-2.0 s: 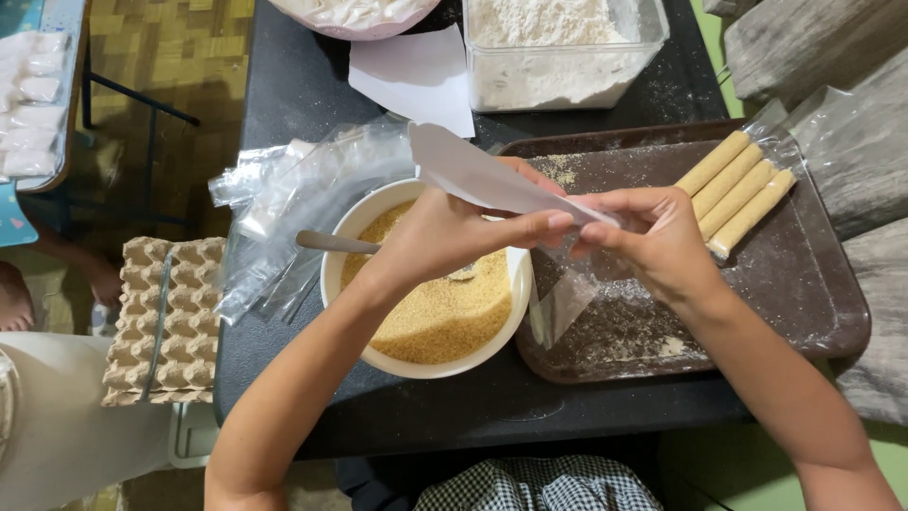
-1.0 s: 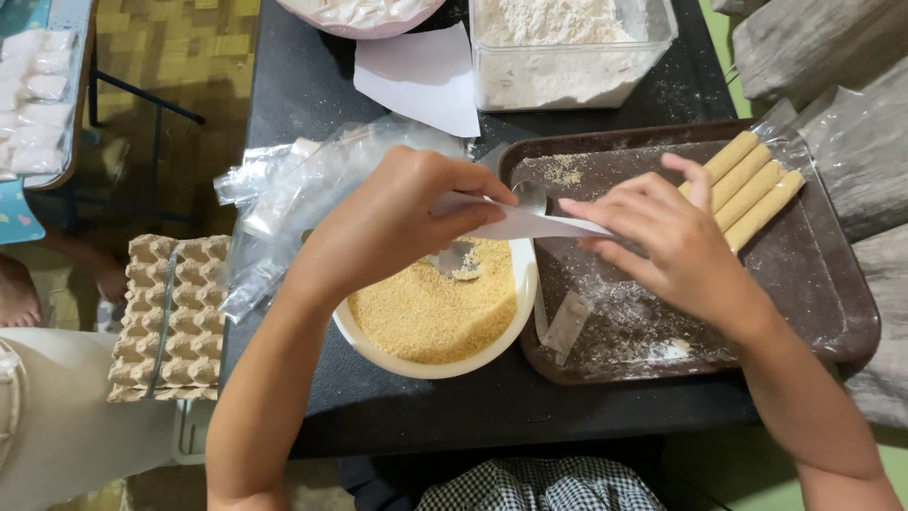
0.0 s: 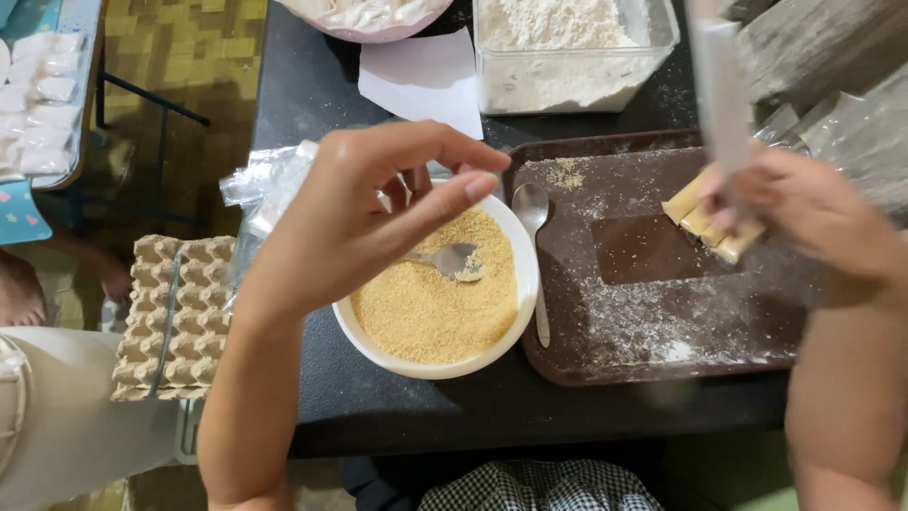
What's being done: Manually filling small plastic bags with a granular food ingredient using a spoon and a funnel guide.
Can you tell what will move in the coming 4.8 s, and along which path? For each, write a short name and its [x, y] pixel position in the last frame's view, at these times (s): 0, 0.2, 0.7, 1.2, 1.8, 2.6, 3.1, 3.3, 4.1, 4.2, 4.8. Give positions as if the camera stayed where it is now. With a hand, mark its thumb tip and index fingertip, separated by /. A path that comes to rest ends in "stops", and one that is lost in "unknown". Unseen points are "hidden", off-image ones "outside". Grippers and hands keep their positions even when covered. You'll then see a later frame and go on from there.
white paper funnel: [724, 92] [704, 93] [752, 87] [704, 105] [706, 76] [529, 230] [530, 242] [531, 241] [512, 252] [512, 254] [514, 274]
narrow clear plastic bag: [666, 300] [610, 319] [631, 297] [631, 319] [627, 298] [623, 279] [682, 307] [677, 304] [678, 250] [675, 251] [671, 257]
large metal spoon: [426, 258] [426, 258] [426, 258] [426, 258] [420, 256] [363, 206] [421, 245] [418, 247] [407, 262] [406, 265] [419, 255]
left hand: [493, 193]/[508, 187] [558, 298]/[553, 295] [632, 410]/[635, 334] [607, 477]/[631, 411] [359, 242]/[375, 252] [308, 202]/[336, 222] [372, 234]/[390, 256] [389, 240]/[393, 257] [380, 263]/[369, 268] [382, 264]/[372, 272] [393, 259]/[390, 257]
right hand: [755, 179]/[720, 196] [684, 182]/[653, 210] [716, 173]/[682, 195] [726, 170]/[650, 190] [757, 157]/[738, 147] [594, 247]/[583, 270] [587, 265]/[595, 283] [586, 266]/[590, 283] [576, 274]/[583, 294] [574, 281]/[580, 298] [554, 312]/[566, 309]

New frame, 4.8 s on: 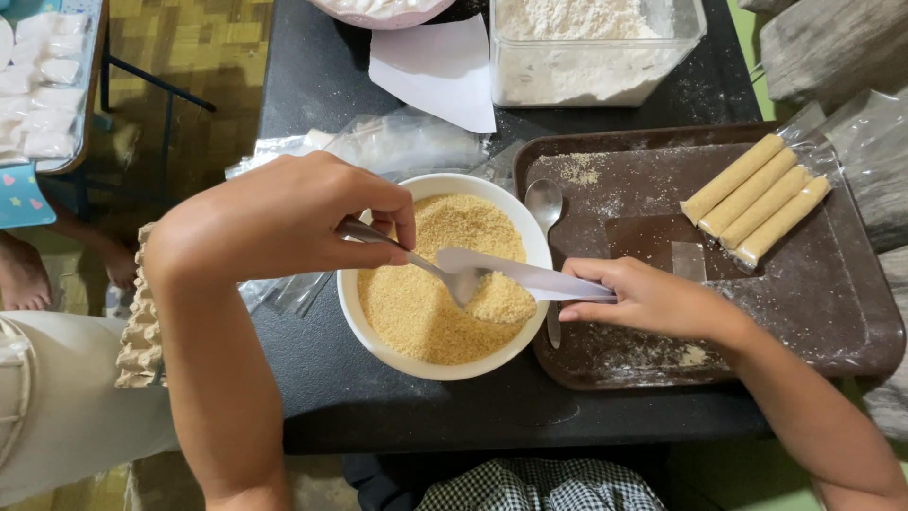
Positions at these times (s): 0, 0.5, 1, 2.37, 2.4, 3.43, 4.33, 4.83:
white paper funnel: [522, 275] [518, 279] [515, 282] [540, 241] [541, 241] [593, 229] [898, 208] [704, 224]
narrow clear plastic bag: [688, 263] [673, 262] [673, 263] hidden hidden [651, 330] [732, 292] [779, 289]
large metal spoon: [431, 268] [445, 275] [447, 279] [415, 275] [412, 269] [398, 213] [381, 209] [389, 212]
left hand: [399, 261]/[395, 259] [420, 261]/[424, 270] [421, 262]/[426, 274] [377, 262]/[384, 268] [376, 258]/[381, 263] [359, 210]/[371, 216] [326, 202]/[346, 220] [334, 203]/[364, 216]
right hand: [564, 316]/[576, 312] [560, 319]/[550, 311] [560, 317]/[541, 304] [575, 293]/[547, 256] [576, 293]/[548, 257] [606, 296]/[609, 305] [875, 237]/[864, 264] outside

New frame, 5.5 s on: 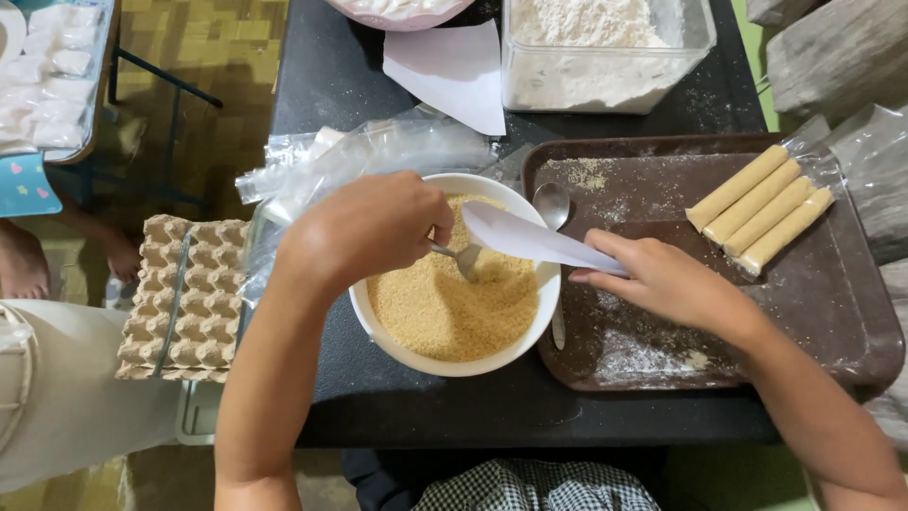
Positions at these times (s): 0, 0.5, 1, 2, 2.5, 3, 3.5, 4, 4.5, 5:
white paper funnel: [536, 241] [532, 250] [519, 265] [516, 269] [515, 262] [515, 264] [516, 243] [542, 212] [562, 195] [567, 192]
large metal spoon: [447, 253] [430, 260] [413, 255] [432, 269] [434, 264] [431, 260] [408, 262] [407, 249] stops
left hand: [415, 244]/[425, 253] [392, 247]/[408, 260] [366, 243]/[388, 255] [385, 249]/[404, 265] [390, 243]/[406, 263] [388, 245]/[400, 260] [363, 251]/[382, 261] [370, 237]/[383, 249] [374, 237]/[384, 248] [378, 237]/[384, 249]
right hand: [589, 285]/[590, 276] [583, 288]/[589, 281] [574, 298]/[589, 298] [573, 303]/[554, 305] [573, 302]/[548, 299] [573, 301]/[547, 298] [574, 287]/[547, 277] [588, 272]/[580, 282] [594, 261]/[604, 282] [594, 262]/[609, 280]

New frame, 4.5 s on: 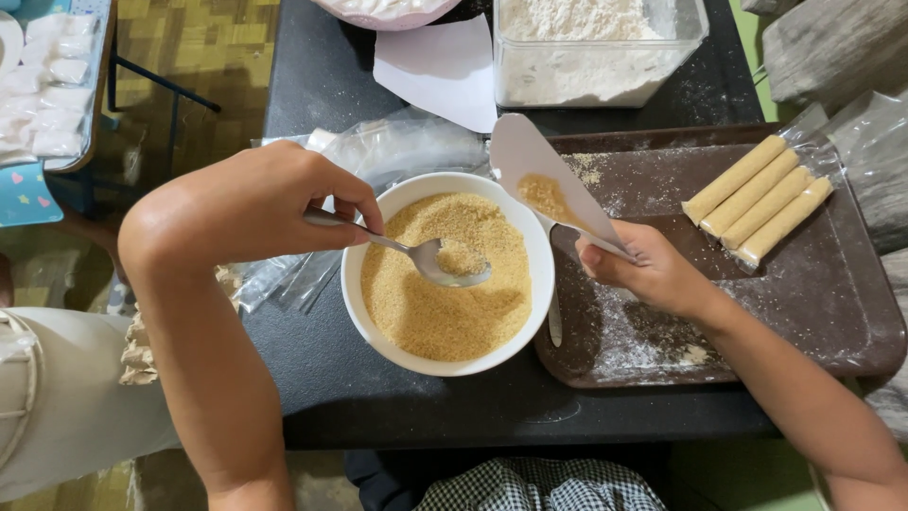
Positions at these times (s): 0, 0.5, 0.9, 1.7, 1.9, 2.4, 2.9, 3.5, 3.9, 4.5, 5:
white paper funnel: [553, 190] [558, 187] [608, 196] [539, 223] [540, 224] [538, 231] [530, 258] [524, 277] [521, 272] [542, 234] [597, 198]
large metal spoon: [399, 247] [399, 246] [400, 247] [384, 210] [433, 234] [415, 256] [440, 255] [450, 269] [453, 266] [432, 259] [433, 258]
left hand: [363, 237]/[373, 248] [367, 237]/[374, 249] [367, 238]/[374, 250] [348, 204]/[364, 212] [400, 238]/[411, 235] [384, 242]/[397, 250] [398, 242]/[412, 249] [421, 252]/[430, 258] [419, 245]/[425, 253] [393, 254]/[411, 246] [397, 253]/[411, 248]
right hand: [587, 256]/[598, 277] [587, 257]/[603, 275] [589, 262]/[618, 280] [570, 266]/[557, 253] [574, 267]/[577, 275] [578, 273]/[574, 272] [579, 297]/[580, 294] [572, 306]/[573, 312] [570, 305]/[564, 313] [576, 282]/[559, 277] [591, 255]/[607, 273]

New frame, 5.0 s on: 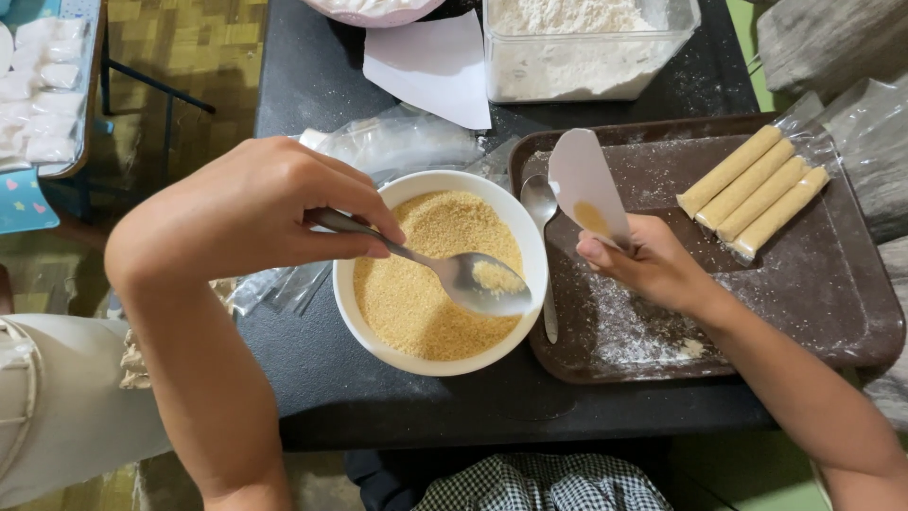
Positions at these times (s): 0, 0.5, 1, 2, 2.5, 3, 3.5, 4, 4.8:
white paper funnel: [589, 193] [694, 132] [807, 118] [551, 225] [531, 239] [521, 265] [515, 275] [514, 277] [517, 267]
large metal spoon: [421, 258] [407, 221] [425, 234] [438, 251] [408, 260] [421, 257] [433, 269] stops
left hand: [384, 254]/[399, 249] [380, 217]/[376, 224] [396, 216]/[378, 235] [422, 247]/[424, 244] [389, 254]/[387, 251] [388, 247]/[398, 252] [404, 253]/[404, 267] [406, 251]/[408, 264] [397, 256]/[404, 257]
right hand: [584, 251]/[601, 269] [629, 220]/[640, 248] [688, 196]/[694, 230] [596, 269]/[581, 249] [583, 279]/[568, 251] [568, 300]/[570, 298] [566, 304]/[569, 308] [567, 306]/[569, 310] [563, 301]/[543, 298]

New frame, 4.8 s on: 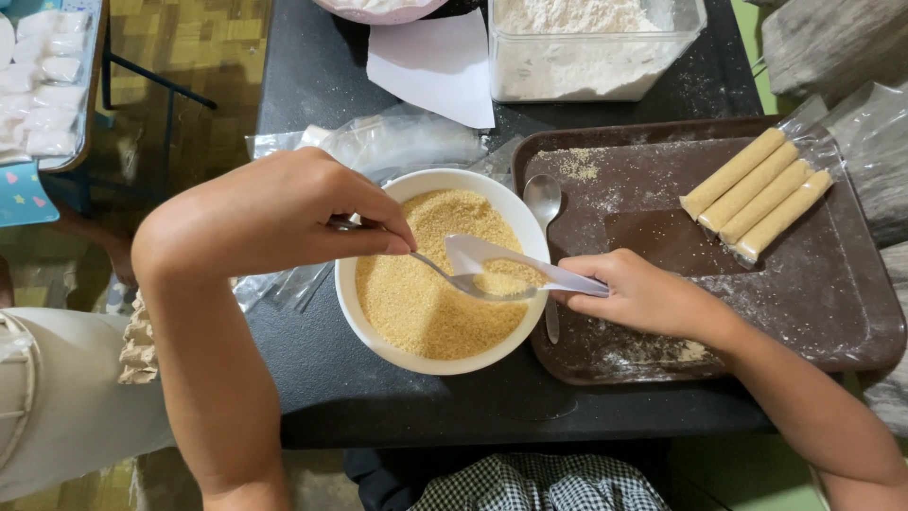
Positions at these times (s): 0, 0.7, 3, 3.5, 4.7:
white paper funnel: [519, 267] [528, 248] [651, 146] [546, 213] [518, 260]
narrow clear plastic bag: hidden hidden [719, 298] [651, 295] hidden
large metal spoon: [434, 267] [433, 254] [388, 215] [440, 252] [428, 263]
left hand: [401, 254]/[407, 255] [398, 248]/[408, 241] [353, 208]/[356, 217] [414, 254]/[422, 252] [398, 262]/[409, 259]
right hand: [565, 301]/[545, 298] [568, 292]/[546, 286] [690, 225]/[671, 194] [597, 254]/[583, 228] [572, 295]/[583, 287]

